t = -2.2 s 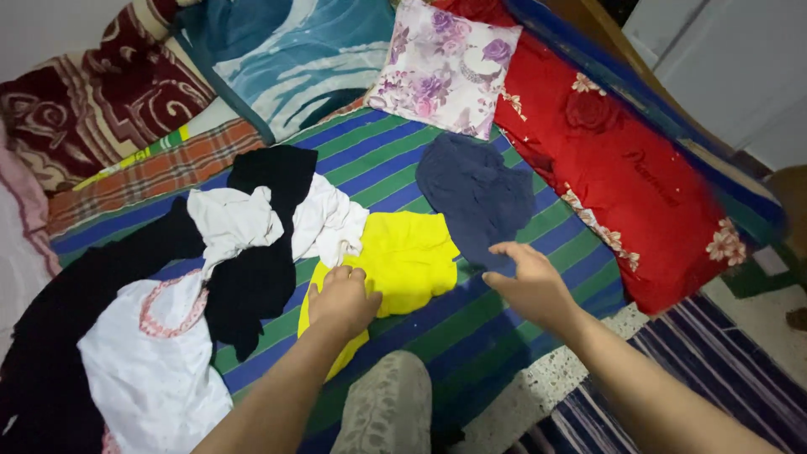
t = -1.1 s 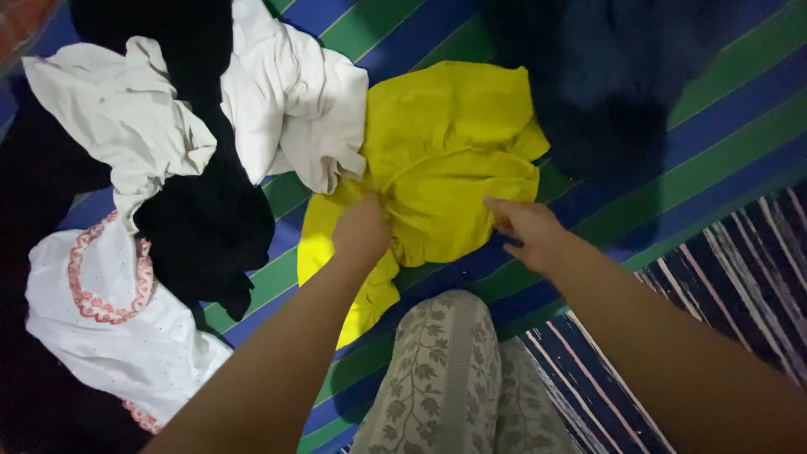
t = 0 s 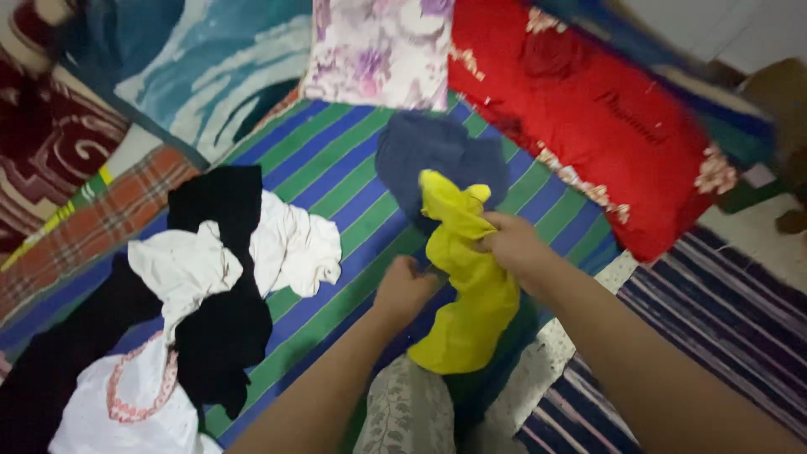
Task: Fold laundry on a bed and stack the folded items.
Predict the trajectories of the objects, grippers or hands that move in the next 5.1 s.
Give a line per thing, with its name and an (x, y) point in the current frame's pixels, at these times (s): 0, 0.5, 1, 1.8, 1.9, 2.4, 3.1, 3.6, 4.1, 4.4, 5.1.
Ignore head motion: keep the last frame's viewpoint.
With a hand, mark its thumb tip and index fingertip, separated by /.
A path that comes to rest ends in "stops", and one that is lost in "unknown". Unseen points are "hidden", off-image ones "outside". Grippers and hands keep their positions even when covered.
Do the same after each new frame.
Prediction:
yellow ruffled skirt: (469, 277) (551, 326) outside outside outside outside hidden hidden hidden hidden hidden
left hand: (441, 284)/(421, 276) (543, 250)/(555, 225) outside outside outside unknown
right hand: (474, 244)/(462, 228) (606, 297)/(603, 245) outside outside outside outside unknown

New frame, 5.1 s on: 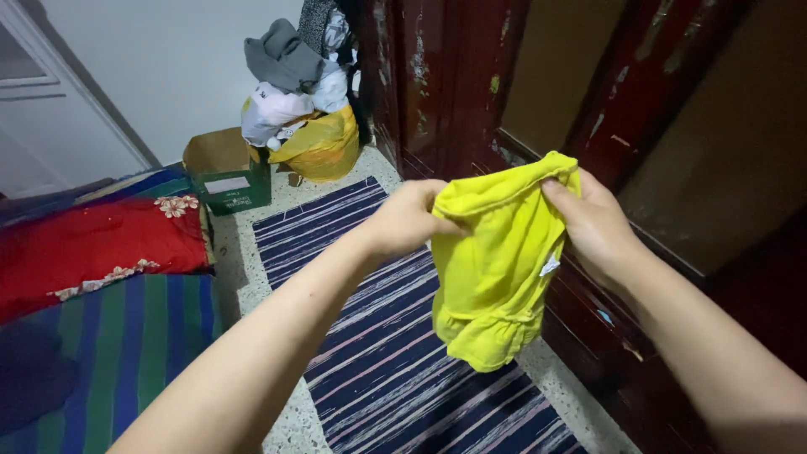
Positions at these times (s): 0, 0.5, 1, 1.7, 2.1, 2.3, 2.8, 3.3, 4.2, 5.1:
yellow ruffled skirt: (498, 259) (493, 250) (479, 263) (456, 289) (463, 276) (457, 275) (451, 265) (476, 265) (473, 238) (461, 182)
left hand: (468, 242)/(472, 203) (444, 175)/(463, 170) (504, 185)/(516, 183) (480, 194)/(475, 179) (445, 224)/(471, 211) (454, 230)/(466, 219) (434, 201)/(448, 202) (468, 276)/(472, 238) (474, 254)/(446, 184) (427, 190)/(439, 199)
right hand: (548, 183)/(535, 177) (553, 220)/(528, 195) (538, 180)/(540, 161) (469, 215)/(455, 206) (470, 163)/(447, 179) (479, 151)/(458, 166) (458, 243)/(450, 227) (485, 211)/(480, 207) (504, 255)/(497, 197) (488, 219)/(479, 189)

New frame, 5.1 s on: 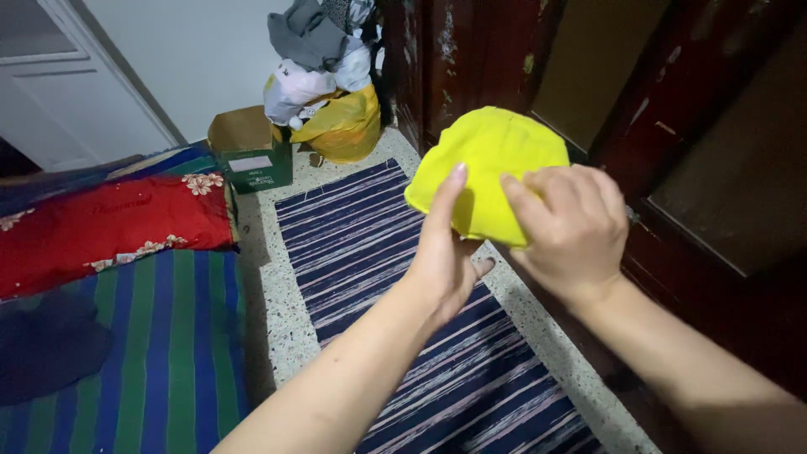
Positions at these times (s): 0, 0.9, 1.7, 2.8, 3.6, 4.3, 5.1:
yellow ruffled skirt: (489, 170) (471, 275) (468, 287) (434, 264) (476, 320) outside hidden
left hand: (454, 178)/(464, 187) (429, 216)/(473, 221) (475, 272)/(471, 264) (385, 198)/(409, 239) (451, 238)/(483, 263) outside unknown
right hand: (517, 211)/(510, 179) (499, 235)/(476, 248) (471, 254)/(472, 215) (467, 223)/(452, 230) (551, 296)/(522, 291) outside unknown

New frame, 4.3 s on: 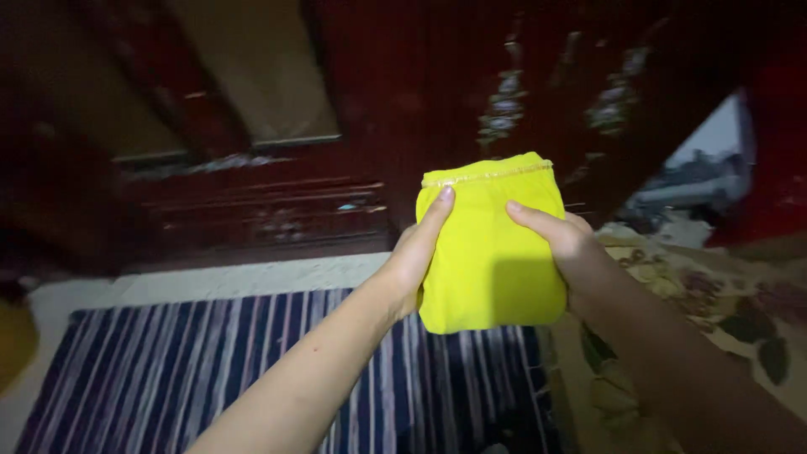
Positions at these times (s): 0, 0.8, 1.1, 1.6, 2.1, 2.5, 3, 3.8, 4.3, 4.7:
yellow ruffled skirt: (492, 246) (774, 130) outside outside outside outside outside outside outside outside
left hand: (443, 190)/(475, 212) (720, 82)/(713, 125) (794, 42)/(788, 89) outside outside outside outside outside outside outside
right hand: (515, 207)/(493, 213) (786, 111)/(746, 137) outside outside outside outside outside outside outside outside

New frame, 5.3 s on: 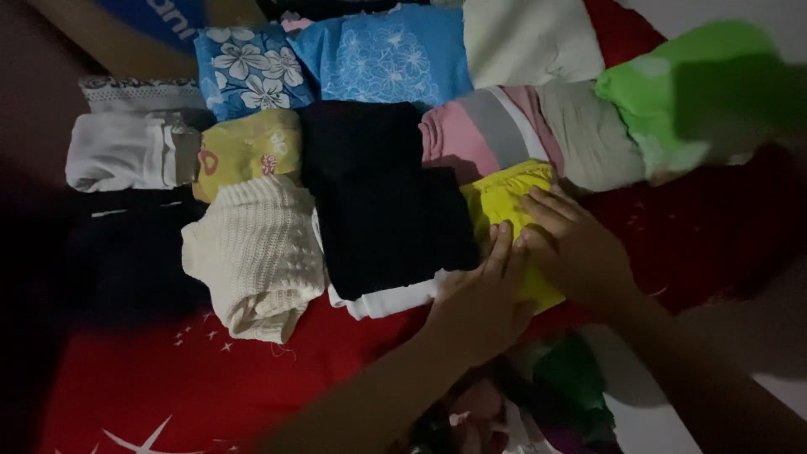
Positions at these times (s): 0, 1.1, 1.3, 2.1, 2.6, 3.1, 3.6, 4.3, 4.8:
yellow ruffled skirt: (517, 230) (464, 317) (464, 317) hidden hidden hidden hidden hidden hidden
left hand: (533, 308)/(517, 237) (235, 365)/(199, 321) outside/(42, 428) outside unknown
right hand: (529, 250)/(532, 234) (231, 300)/(228, 247) (114, 409)/(105, 353) outside unknown

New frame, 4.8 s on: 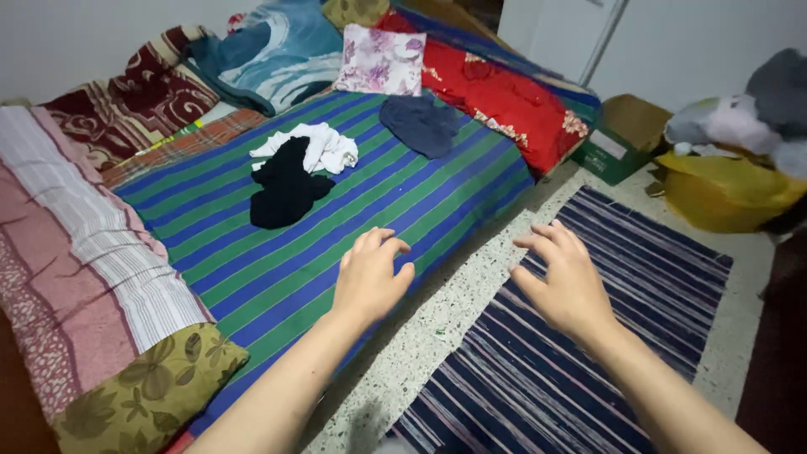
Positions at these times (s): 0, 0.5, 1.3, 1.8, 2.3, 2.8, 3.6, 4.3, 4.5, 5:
navy blue garment: (420, 122) (420, 122) (420, 122) (420, 122) (420, 122) (420, 122) (420, 122) (416, 110) (416, 110) (412, 71)
left hand: (407, 267)/(402, 251) (426, 198)/(422, 189) (428, 84)/(416, 62) (443, 59)/(427, 45) (429, 42)/(414, 29) (398, 42)/(387, 36) (396, 111)/(385, 111) (415, 120)/(408, 124) (430, 107)/(428, 114) (415, 87)/(407, 93)
right hand: (514, 271)/(518, 244) (509, 198)/(514, 179) (494, 68)/(503, 44) (499, 55)/(502, 39) (477, 33)/(480, 18) (439, 38)/(442, 30) (422, 95)/(429, 97) (416, 97)/(428, 103) (416, 95)/(422, 105) (419, 52)/(421, 50)

